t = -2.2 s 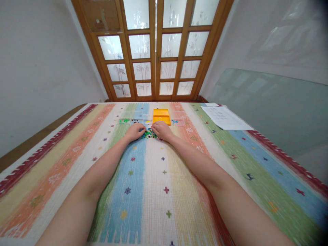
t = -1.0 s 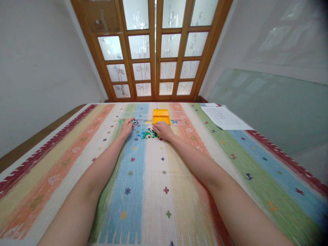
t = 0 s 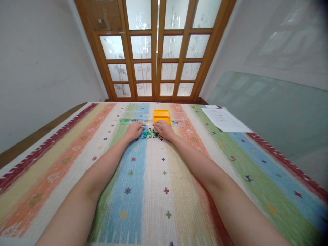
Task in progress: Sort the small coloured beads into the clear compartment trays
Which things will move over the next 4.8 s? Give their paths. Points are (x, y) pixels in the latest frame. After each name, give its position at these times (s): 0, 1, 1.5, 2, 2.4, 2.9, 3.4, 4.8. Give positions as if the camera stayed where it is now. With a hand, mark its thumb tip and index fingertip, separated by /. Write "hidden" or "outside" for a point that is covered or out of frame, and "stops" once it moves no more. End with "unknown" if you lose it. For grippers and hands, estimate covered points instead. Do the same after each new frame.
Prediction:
pile of small coloured beads: (151, 135) (151, 135) (151, 135) (151, 135) (151, 135) (151, 135) (151, 135) (158, 134)
left hand: (143, 128)/(146, 127) (147, 132)/(151, 132) (146, 132)/(150, 132) (144, 128)/(148, 128) (143, 121)/(146, 120) (143, 125)/(148, 123) (146, 128)/(150, 127) (155, 138)/(155, 129)
right hand: (154, 127)/(153, 128) (178, 115)/(176, 114) (179, 118)/(176, 117) (168, 127)/(166, 127) (165, 130)/(163, 132) (169, 131)/(165, 131) (166, 132)/(165, 133) (165, 127)/(163, 122)

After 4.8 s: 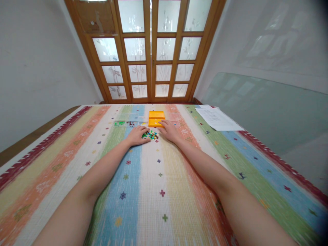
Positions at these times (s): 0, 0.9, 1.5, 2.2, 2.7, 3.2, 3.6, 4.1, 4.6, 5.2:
left hand: (150, 140)/(150, 131) (149, 137)/(152, 134) (154, 144)/(158, 135) (154, 141)/(156, 132) (151, 140)/(152, 130) (152, 141)/(154, 131) (152, 142)/(155, 132) (151, 140)/(152, 130) (152, 141)/(154, 131) (151, 139)/(151, 130)
right hand: (160, 128)/(158, 123) (157, 132)/(156, 131) (161, 131)/(161, 132) (159, 132)/(159, 132) (157, 133)/(157, 134) (156, 142)/(152, 133) (157, 141)/(153, 132) (160, 137)/(156, 133) (160, 135)/(157, 135) (161, 135)/(159, 136)

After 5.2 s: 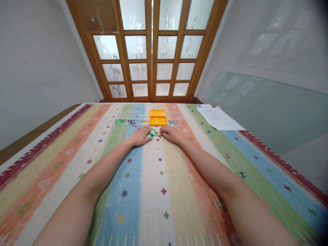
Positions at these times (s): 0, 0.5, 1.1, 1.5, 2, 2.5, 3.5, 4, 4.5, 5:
left hand: (152, 138)/(152, 128) (152, 139)/(154, 130) (152, 139)/(156, 132) (153, 140)/(156, 133) (155, 143)/(159, 133) (155, 142)/(157, 132) (151, 135)/(151, 128) (148, 134)/(152, 131) (146, 131)/(149, 129) (141, 131)/(144, 129)

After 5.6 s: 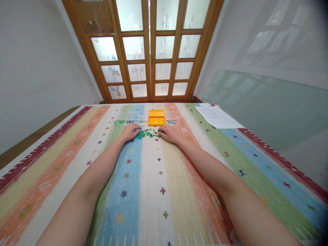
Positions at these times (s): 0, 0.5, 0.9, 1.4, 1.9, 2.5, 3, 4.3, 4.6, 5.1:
left hand: (141, 130)/(142, 130) (148, 138)/(149, 127) (150, 138)/(150, 127) (150, 135)/(151, 128) (150, 139)/(155, 136) (145, 132)/(148, 132) (138, 131)/(140, 132) (149, 132)/(150, 132) (152, 134)/(152, 135) (150, 135)/(152, 134)
right hand: (159, 133)/(158, 133) (156, 137)/(156, 130) (155, 139)/(155, 129) (155, 135)/(154, 128) (163, 130)/(160, 130) (162, 135)/(160, 136) (161, 135)/(160, 135) (156, 135)/(155, 136) (155, 135)/(154, 136) (165, 125)/(165, 127)

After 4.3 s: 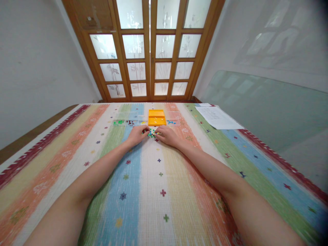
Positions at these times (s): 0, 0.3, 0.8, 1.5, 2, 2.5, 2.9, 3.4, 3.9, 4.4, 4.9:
left hand: (149, 132)/(150, 132) (152, 134)/(152, 135) (150, 135)/(151, 135) (150, 136)/(152, 137) (128, 122)/(129, 121) unknown
right hand: (156, 135)/(155, 136) (155, 135)/(154, 136) (165, 125)/(165, 127) (169, 124)/(169, 126) (164, 127)/(165, 129) (164, 128)/(164, 130) (164, 128)/(164, 130) (163, 129)/(163, 131) (162, 132)/(160, 132) stops

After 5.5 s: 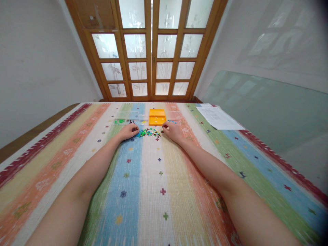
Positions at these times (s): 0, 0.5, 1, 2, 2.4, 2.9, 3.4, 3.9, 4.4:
left hand: (138, 132)/(139, 133) (139, 131)/(143, 131) (138, 131)/(141, 133) (136, 128)/(137, 128) (133, 127)/(134, 127) (137, 130)/(138, 131) (141, 134)/(141, 135) (140, 132)/(143, 133) (142, 132)/(143, 132)
right hand: (165, 128)/(162, 128) (176, 121)/(174, 119) (169, 125)/(167, 123) (149, 137)/(147, 137) (137, 137)/(136, 136) (154, 123)/(152, 123) (178, 117)/(177, 117) (178, 118)/(177, 119) (171, 120)/(170, 120)

